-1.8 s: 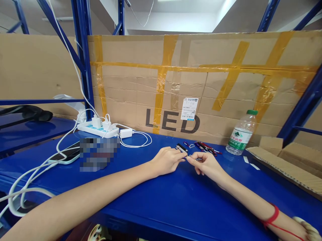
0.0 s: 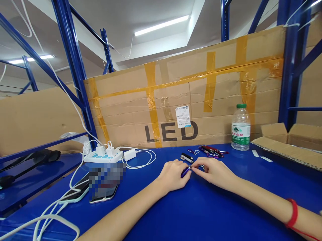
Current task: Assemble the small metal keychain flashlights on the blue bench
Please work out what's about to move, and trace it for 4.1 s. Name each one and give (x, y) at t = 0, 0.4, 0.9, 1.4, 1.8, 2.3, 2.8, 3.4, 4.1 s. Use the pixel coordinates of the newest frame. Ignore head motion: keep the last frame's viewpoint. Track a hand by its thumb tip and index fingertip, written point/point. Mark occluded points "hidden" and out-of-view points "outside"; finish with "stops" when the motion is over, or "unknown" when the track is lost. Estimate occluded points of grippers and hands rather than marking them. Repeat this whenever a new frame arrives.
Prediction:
blue metal keychain flashlight body: (186, 171) (186, 172) (186, 172) (186, 172) (187, 169) (187, 168) (185, 167) (185, 166) (175, 160)
left hand: (190, 172)/(187, 172) (190, 172)/(186, 174) (190, 172)/(187, 173) (189, 172)/(187, 173) (189, 170)/(188, 170) (188, 170)/(187, 170) (187, 169)/(187, 168) (186, 168)/(187, 168) (177, 161)/(179, 162)
right hand: (194, 168)/(192, 170) (193, 169)/(193, 171) (193, 169)/(193, 172) (194, 169)/(192, 170) (192, 168)/(188, 166) (191, 170)/(190, 169) (188, 169)/(187, 167) (187, 169)/(186, 168) (177, 162)/(178, 163)

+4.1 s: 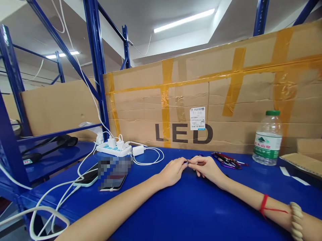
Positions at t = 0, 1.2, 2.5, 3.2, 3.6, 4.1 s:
right hand: (188, 165)/(188, 166) (190, 165)/(193, 170) (195, 166)/(198, 171) (197, 169)/(194, 171) (197, 169)/(193, 169) (192, 162)/(190, 160)

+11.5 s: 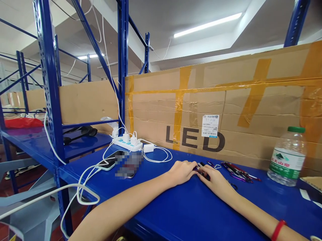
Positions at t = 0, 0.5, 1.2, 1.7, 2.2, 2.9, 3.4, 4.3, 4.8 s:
right hand: (198, 173)/(197, 174) (197, 172)/(198, 176) (197, 174)/(197, 173) (197, 174)/(197, 174) (197, 174)/(198, 174) (199, 173)/(197, 172) (197, 174)/(195, 172) (199, 169)/(195, 165) (198, 170)/(199, 172)

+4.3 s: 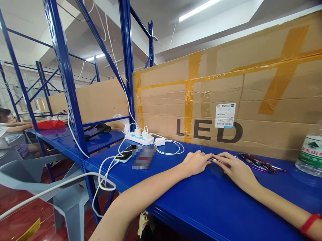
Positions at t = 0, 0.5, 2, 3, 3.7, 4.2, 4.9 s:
right hand: (215, 160)/(209, 156) (213, 161)/(214, 163) (214, 160)/(213, 159) (215, 162)/(216, 165) (214, 160)/(218, 166) (215, 157)/(213, 154) (217, 163)/(217, 164)

